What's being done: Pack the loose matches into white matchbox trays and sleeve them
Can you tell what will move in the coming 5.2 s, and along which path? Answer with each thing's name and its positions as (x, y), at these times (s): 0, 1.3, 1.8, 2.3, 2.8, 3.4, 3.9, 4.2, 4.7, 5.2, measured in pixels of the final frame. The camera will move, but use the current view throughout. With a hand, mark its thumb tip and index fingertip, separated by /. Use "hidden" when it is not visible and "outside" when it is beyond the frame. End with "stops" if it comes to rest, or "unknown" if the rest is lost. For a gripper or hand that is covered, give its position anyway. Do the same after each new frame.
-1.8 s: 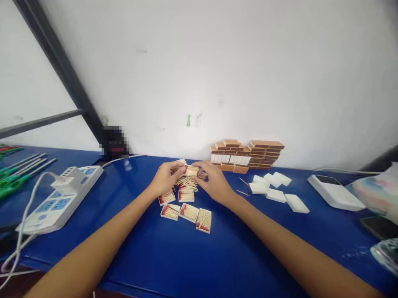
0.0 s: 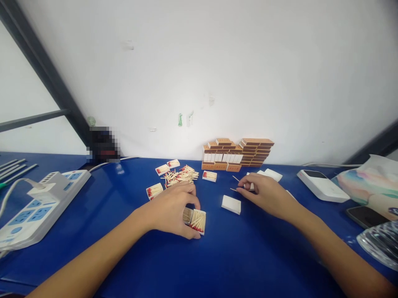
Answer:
white matchbox tray: (198, 221) (185, 167) (184, 168) (187, 166) (246, 177) (237, 177) (238, 177) (252, 169) hidden hidden
left hand: (199, 239)/(200, 213) (180, 167)/(180, 166) (178, 170)/(178, 166) (179, 169)/(180, 165) (183, 175)/(184, 176) (183, 176)/(185, 177) (184, 177)/(186, 177) (184, 177)/(186, 178) (183, 174)/(185, 175) (183, 174)/(185, 175)
right hand: (238, 188)/(241, 190) (188, 166)/(188, 174) (191, 174)/(188, 171) (193, 171)/(189, 166) (252, 170)/(259, 172) (239, 179)/(243, 184) (239, 180)/(237, 176) (250, 173)/(251, 174) (248, 180)/(247, 182) (244, 176)/(249, 179)

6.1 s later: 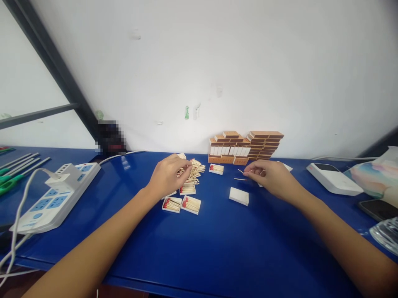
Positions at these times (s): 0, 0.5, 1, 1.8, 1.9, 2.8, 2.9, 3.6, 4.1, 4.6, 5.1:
red-tipped match: (242, 172) (242, 172) (243, 172) (242, 172) hidden hidden hidden hidden (191, 160) hidden hidden
red-tipped match: (240, 179) (240, 179) (240, 179) (240, 179) (240, 179) (240, 182) (240, 181) (236, 177) (184, 164) hidden hidden
left hand: (190, 166)/(192, 169) (190, 167)/(192, 169) (191, 167)/(193, 169) (192, 168)/(193, 169) (191, 167)/(192, 169) (178, 156)/(179, 157) (177, 157)/(179, 157) stops
right hand: (241, 171)/(245, 175) (246, 174)/(244, 175) (247, 167)/(240, 168) (239, 169)/(243, 173) (239, 170)/(242, 174) (237, 177)/(242, 182) (237, 177)/(242, 181) (236, 172)/(239, 177) (196, 160)/(194, 162) (188, 165)/(191, 166) (216, 174)/(217, 169)

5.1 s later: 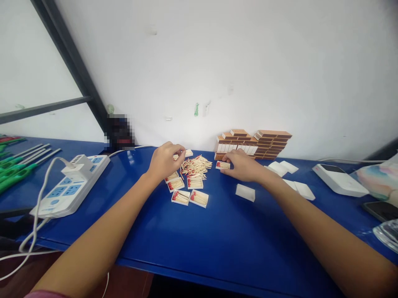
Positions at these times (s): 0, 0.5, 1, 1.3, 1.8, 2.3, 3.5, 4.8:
white matchbox tray: (223, 166) (201, 159) (196, 157) (198, 156) (197, 159) (195, 157) (262, 167) (262, 167)
white matchbox tray: (199, 199) (199, 199) (199, 199) (199, 199) (199, 199) (199, 199) (199, 196) (197, 155)
left hand: (183, 153)/(185, 154) (194, 154)/(195, 160) (193, 153)/(193, 153) (195, 153)/(194, 152) (194, 157)/(195, 156) (191, 150)/(191, 153) (193, 164)/(191, 164) (194, 154)/(192, 152)
right hand: (222, 170)/(224, 165) (202, 164)/(201, 159) (201, 156)/(199, 154) (204, 154)/(202, 154) (205, 161)/(201, 160) (206, 161)/(200, 161) (203, 206)/(207, 197) (204, 156)/(201, 152)

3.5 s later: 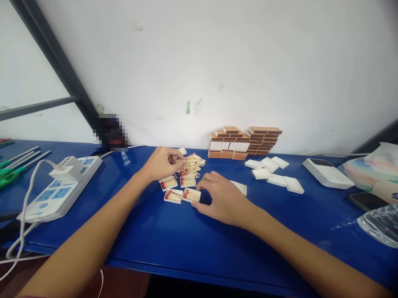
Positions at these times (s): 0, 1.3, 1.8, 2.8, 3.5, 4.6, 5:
white matchbox tray: (192, 195) (190, 154) (188, 154) (239, 173) stops
white matchbox tray: (188, 180) (188, 180) (188, 180) (189, 182) (190, 159) (190, 155) (188, 152)
left hand: (185, 163)/(184, 164) (187, 154)/(185, 151) (183, 156)/(182, 153) (185, 189)/(182, 182) (186, 166)/(184, 157) (183, 156)/(186, 153) (183, 154)/(186, 149)
right hand: (195, 205)/(199, 196) (197, 155)/(194, 151) (197, 157)/(193, 155) (236, 161)/(237, 166) (192, 154)/(195, 160) (194, 154)/(193, 153) (197, 156)/(192, 155)

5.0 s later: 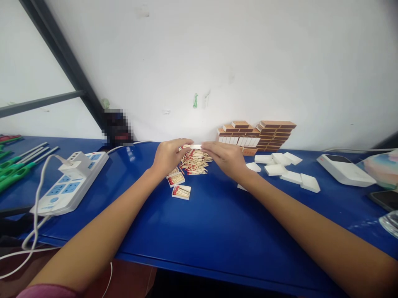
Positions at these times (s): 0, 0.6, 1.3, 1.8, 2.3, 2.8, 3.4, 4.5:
white matchbox tray: (181, 192) (181, 192) (192, 179) (196, 155) (198, 148) (198, 144) (197, 144) hidden
left hand: (190, 148)/(193, 144) (173, 199)/(181, 186) (184, 184)/(190, 178) (193, 160)/(195, 151) (192, 144)/(193, 140) (191, 146)/(192, 142) (191, 148)/(191, 144) (173, 190)/(165, 180)
right hand: (205, 151)/(200, 150) (248, 159)/(252, 163) (214, 168)/(218, 174) (198, 151)/(203, 159) (198, 142)/(202, 144) (201, 145)/(201, 143) (207, 150)/(200, 147) (263, 154)/(263, 157)

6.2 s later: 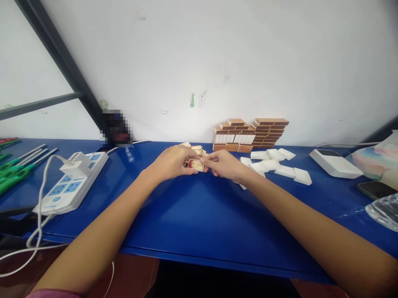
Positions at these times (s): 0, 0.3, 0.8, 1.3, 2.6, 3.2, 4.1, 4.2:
white matchbox tray: (197, 165) (196, 157) (192, 159) (227, 147) (250, 154) stops
white matchbox tray: (175, 150) (175, 150) (175, 150) (175, 150) (176, 151) (173, 158) (196, 159) (196, 159)
left hand: (199, 171)/(198, 162) (192, 157)/(191, 157) (187, 164)/(187, 159) (175, 187)/(177, 180) (178, 174)/(173, 162) (172, 164)/(172, 153) (192, 172)/(194, 153) (193, 177)/(197, 150)
right hand: (198, 160)/(202, 169) (198, 155)/(201, 161) (197, 161)/(197, 161) (232, 146)/(233, 148) (197, 175)/(198, 178) (202, 174)/(203, 178) (197, 160)/(199, 162) (197, 161)/(199, 161)

